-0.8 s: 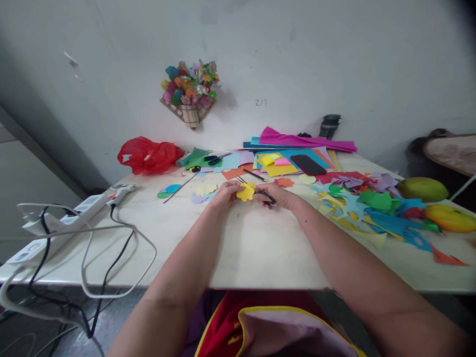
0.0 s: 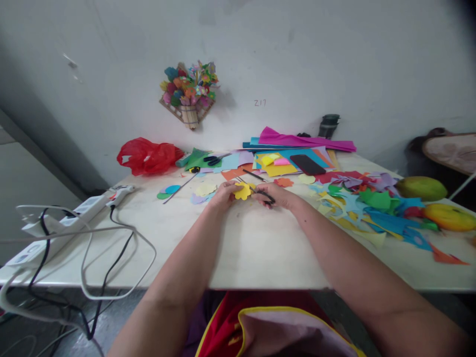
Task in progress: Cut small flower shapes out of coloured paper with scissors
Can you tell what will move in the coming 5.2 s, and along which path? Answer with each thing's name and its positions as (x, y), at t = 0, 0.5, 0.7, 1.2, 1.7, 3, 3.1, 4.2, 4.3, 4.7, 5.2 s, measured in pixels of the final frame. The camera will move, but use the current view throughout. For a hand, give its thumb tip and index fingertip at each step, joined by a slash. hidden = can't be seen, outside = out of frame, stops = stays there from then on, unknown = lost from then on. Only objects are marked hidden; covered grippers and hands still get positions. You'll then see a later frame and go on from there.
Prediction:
yellow paper flower stack: (243, 191) (244, 191) (244, 191) (242, 190) (240, 188) (238, 186) stops

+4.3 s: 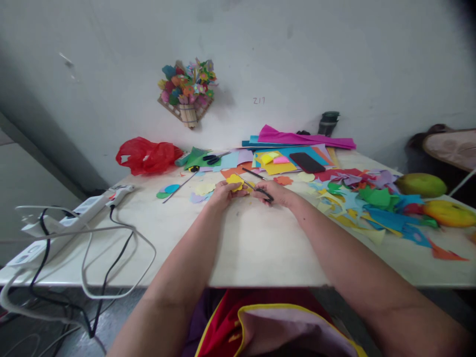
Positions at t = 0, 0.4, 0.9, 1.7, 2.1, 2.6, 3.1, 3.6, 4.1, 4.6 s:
black-handled scissors: (258, 190) (258, 190) (258, 190) (258, 190) (258, 190) (259, 186) (260, 181) stops
yellow paper flower stack: (236, 182) (236, 182) (236, 182) (236, 182) (236, 181) (235, 179) (241, 184) (245, 188) stops
left hand: (241, 184)/(243, 184) (242, 184)/(243, 184) (242, 185)/(243, 185) (242, 185)/(243, 184) (243, 185)/(243, 185) (244, 180)/(240, 182) (247, 187)/(245, 183) (252, 192)/(248, 188) (247, 180)/(246, 191) (249, 205)/(242, 198)
right hand: (248, 195)/(256, 196) (248, 193)/(257, 196) (248, 194)/(256, 197) (248, 194)/(256, 196) (247, 195)/(256, 197) (249, 189)/(258, 194) (248, 190)/(254, 186) (251, 188)/(254, 180) (251, 188)/(253, 180) (251, 191)/(255, 184)

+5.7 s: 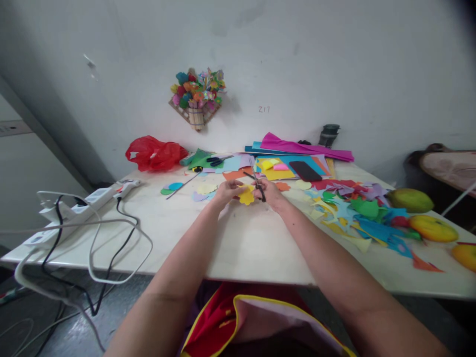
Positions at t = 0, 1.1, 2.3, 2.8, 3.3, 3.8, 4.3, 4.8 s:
black-handled scissors: (258, 184) (254, 192) stops
yellow paper flower stack: (246, 194) (241, 190) (239, 188) stops
left hand: (250, 189)/(243, 187) (245, 190)/(242, 191) (241, 185)/(236, 186) stops
right hand: (251, 194)/(252, 186) (245, 197)/(250, 196) (241, 196)/(247, 197) (241, 195)/(245, 198) stops

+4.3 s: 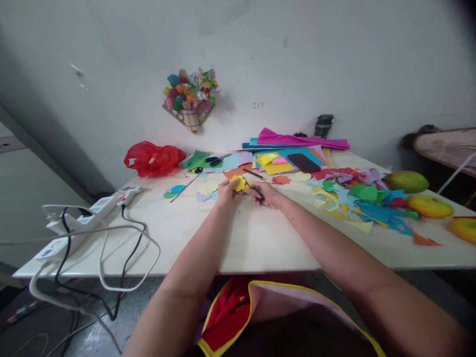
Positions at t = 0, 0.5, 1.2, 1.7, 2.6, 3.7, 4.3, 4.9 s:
right hand: (243, 190)/(247, 192) (246, 189)/(250, 193) (250, 193)/(258, 196) (250, 193)/(257, 197) (249, 193)/(256, 196) (250, 192)/(258, 195) (248, 193)/(254, 196) (247, 191)/(252, 195)

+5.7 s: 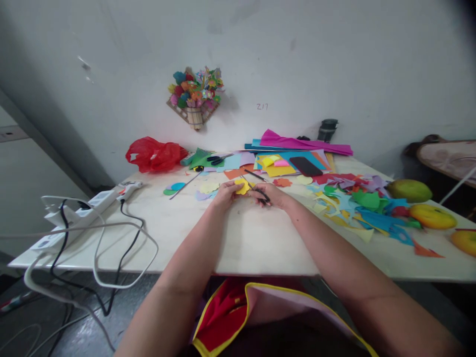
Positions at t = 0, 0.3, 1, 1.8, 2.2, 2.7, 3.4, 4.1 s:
right hand: (247, 194)/(252, 196) (247, 193)/(251, 196) (246, 194)/(251, 195) (246, 193)/(251, 195) (245, 193)/(251, 195) (245, 194)/(250, 195) (248, 191)/(255, 192) (251, 193)/(254, 185)

